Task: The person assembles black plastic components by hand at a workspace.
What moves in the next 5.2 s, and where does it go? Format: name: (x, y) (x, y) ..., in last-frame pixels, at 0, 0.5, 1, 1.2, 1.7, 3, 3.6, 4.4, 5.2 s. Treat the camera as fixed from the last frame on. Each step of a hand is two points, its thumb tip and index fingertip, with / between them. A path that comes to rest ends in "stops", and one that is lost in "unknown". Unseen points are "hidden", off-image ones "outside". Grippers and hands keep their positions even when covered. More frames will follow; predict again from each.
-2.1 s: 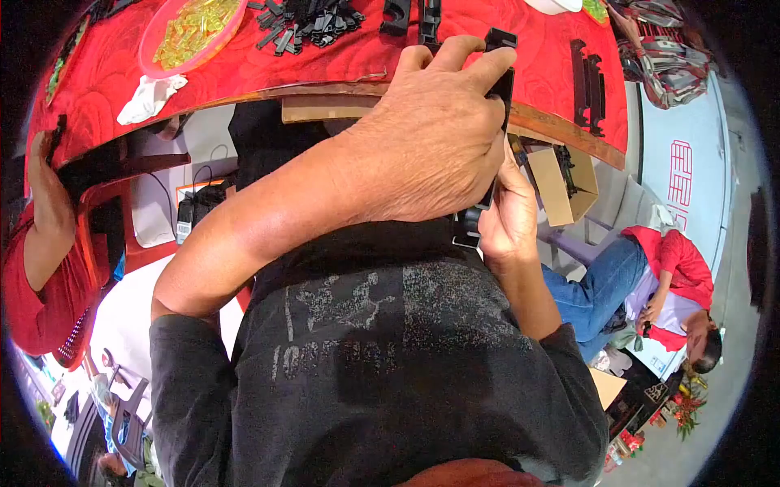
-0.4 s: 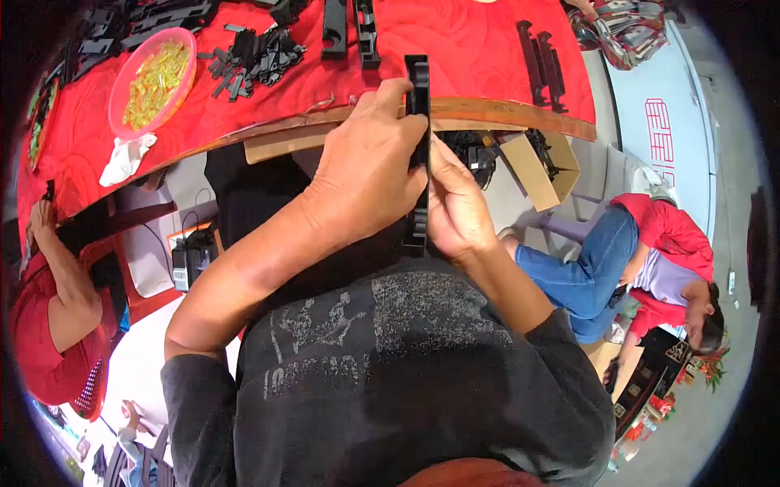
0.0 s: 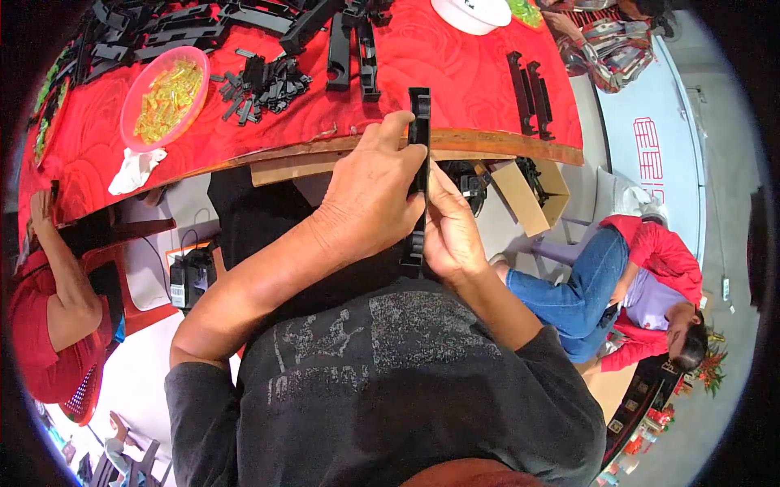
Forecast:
long black plastic spirit level housing: (419, 178) (426, 170) (440, 163) (439, 162) (453, 150) (444, 154) (448, 154) (464, 154) (453, 162)
left hand: (413, 187)/(413, 162) (414, 183)/(413, 168) (427, 182)/(426, 157) (424, 171)/(421, 151) (438, 239)/(453, 188) (440, 244)/(446, 199) (438, 249)/(443, 211) (451, 245)/(453, 208) (437, 260)/(461, 220)
right hand: (432, 172)/(417, 153) (436, 175)/(421, 154) (445, 168)/(430, 146) (445, 165)/(431, 144) (463, 155)/(441, 139) (455, 157)/(434, 139) (461, 155)/(436, 140) (474, 156)/(449, 137) (470, 158)/(440, 144)

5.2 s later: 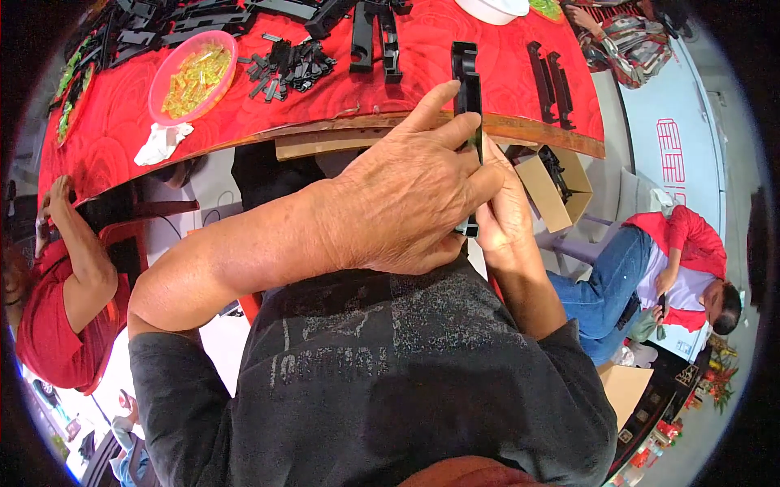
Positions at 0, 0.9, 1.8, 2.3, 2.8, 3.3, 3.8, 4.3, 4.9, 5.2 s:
long black plastic spirit level housing: (470, 136) (463, 139) (484, 129) (473, 122) (478, 117) (478, 125) (482, 125) (483, 121) (478, 117) (470, 114)
left hand: (454, 232)/(478, 190) (432, 197)/(462, 154) (463, 215)/(488, 165) (444, 193)/(478, 149) (463, 139)/(484, 78) (466, 125)/(469, 95) (469, 123)/(471, 104) (473, 115)/(474, 74) (473, 157)/(470, 108) (474, 158)/(463, 104)
right hand: (487, 134)/(459, 122) (473, 138)/(446, 126) (493, 132)/(473, 119) (484, 122)/(462, 109) (492, 124)/(470, 111) (487, 125)/(468, 109) (487, 127)/(473, 112) (490, 132)/(474, 118) (488, 123)/(469, 108) (476, 121)/(456, 105)

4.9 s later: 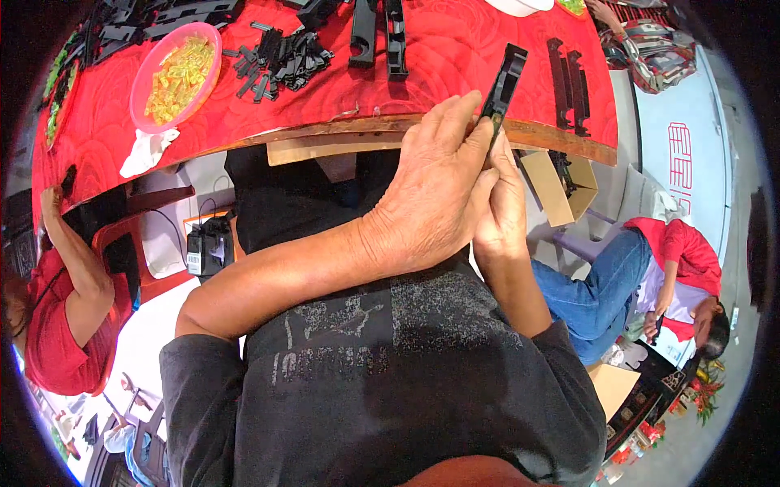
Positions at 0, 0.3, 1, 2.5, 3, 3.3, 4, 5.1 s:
long black plastic spirit level housing: (491, 129) (482, 125) (484, 124) (479, 130) (477, 134) (472, 139) (454, 143) (452, 159)
left hand: (482, 180)/(484, 123) (482, 178)/(476, 116) (486, 172)/(482, 117) (474, 106)/(475, 93) (473, 104)/(467, 99) (480, 104)/(478, 99) (451, 107)/(447, 95) (422, 221)/(436, 207)
right hand: (501, 134)/(481, 113) (488, 130)/(467, 110) (487, 131)/(469, 110) (484, 128)/(468, 106) (481, 131)/(465, 112) (482, 132)/(461, 113) (468, 145)/(441, 133) (492, 152)/(442, 151)

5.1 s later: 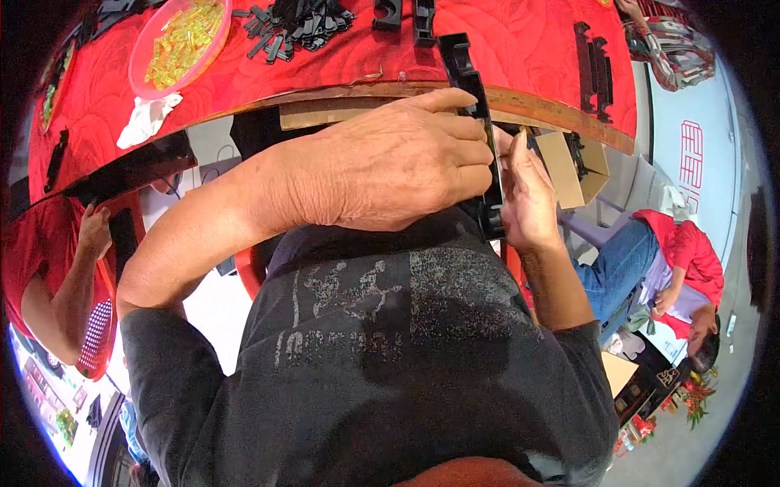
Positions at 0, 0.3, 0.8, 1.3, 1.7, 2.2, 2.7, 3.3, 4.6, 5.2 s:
long black plastic spirit level housing: (484, 131) (477, 131) (469, 132) (461, 137) (476, 127) (477, 127) (466, 124) (470, 122) (478, 123) (480, 124)
left hand: (452, 194)/(467, 180) (448, 197)/(462, 184) (443, 197)/(457, 183) (442, 195)/(452, 181) (448, 188)/(461, 179) (451, 186)/(465, 176) (444, 189)/(459, 179) (447, 183)/(463, 165) (468, 80)/(459, 73) (477, 93)/(471, 87)
right hand: (525, 128)/(469, 122) (509, 130)/(460, 121) (493, 134)/(457, 115) (480, 141)/(448, 123) (497, 131)/(464, 118) (497, 126)/(466, 113) (476, 165)/(457, 131) (484, 161)/(470, 144) (490, 162)/(470, 133) (486, 156)/(469, 124)

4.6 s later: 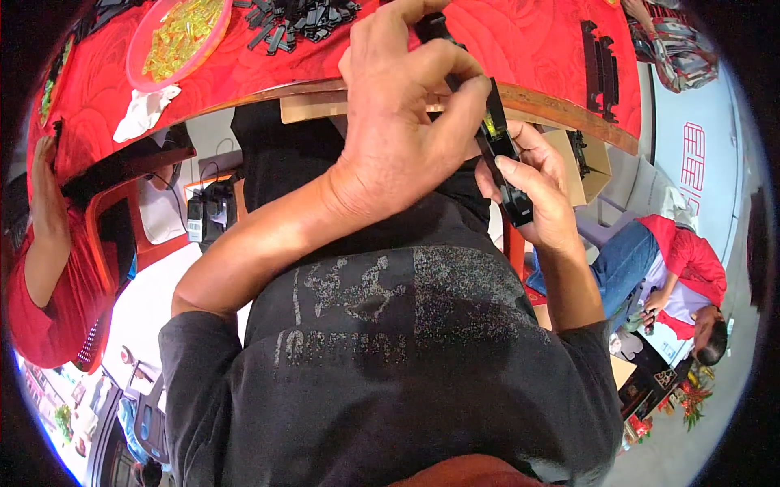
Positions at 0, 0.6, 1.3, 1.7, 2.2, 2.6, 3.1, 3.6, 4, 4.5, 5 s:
long black plastic spirit level housing: (487, 119) (489, 121) (495, 123) (489, 107) (497, 102) (496, 107) (497, 104) (493, 101) (485, 108) (475, 107) (477, 106)
left hand: (478, 75)/(470, 68) (487, 88)/(482, 82) (470, 68)/(455, 64) (432, 52)/(422, 37) (480, 117)/(484, 107) (478, 130)/(483, 115) (470, 154)/(476, 139) (465, 188)/(468, 170) (474, 183)/(476, 163) (447, 165)/(454, 152) (441, 153)/(449, 141)
right hand: (498, 159)/(478, 130) (495, 153)/(477, 120) (495, 146)/(481, 114) (497, 144)/(483, 117) (503, 137)/(496, 108) (496, 144)/(493, 112) (494, 141)/(491, 110) (493, 150)/(493, 108) (483, 151)/(485, 107) (479, 152)/(482, 108) (481, 153)/(480, 113)

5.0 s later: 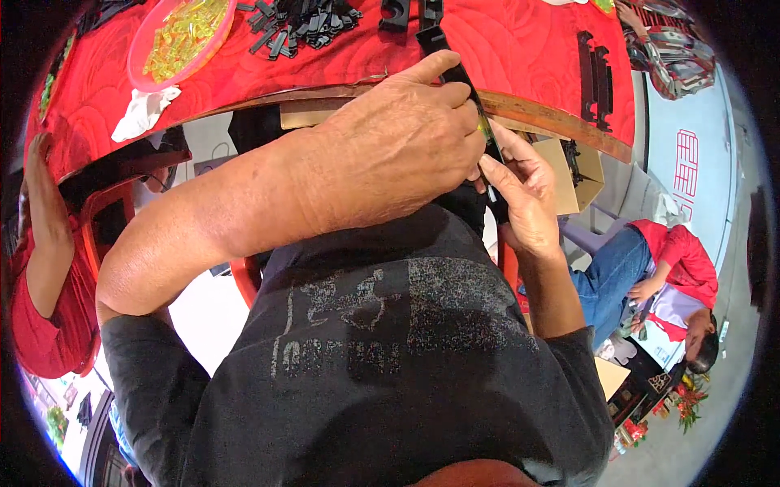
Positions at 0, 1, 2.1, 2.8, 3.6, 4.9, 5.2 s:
long black plastic spirit level housing: (474, 114) (480, 125) (488, 119) (477, 131) (485, 128) (479, 125) (479, 124)
left hand: (438, 161)/(446, 149) (451, 130)/(454, 114) (497, 105)/(487, 98) (463, 113)/(464, 105) (477, 134)/(469, 121) (458, 121)/(455, 112) (458, 119)/(454, 108)
right hand: (477, 161)/(477, 122) (480, 160)/(478, 120) (486, 158)/(485, 119) (478, 155)/(483, 116) (487, 153)/(494, 133) (485, 153)/(488, 137) (485, 153)/(488, 138)

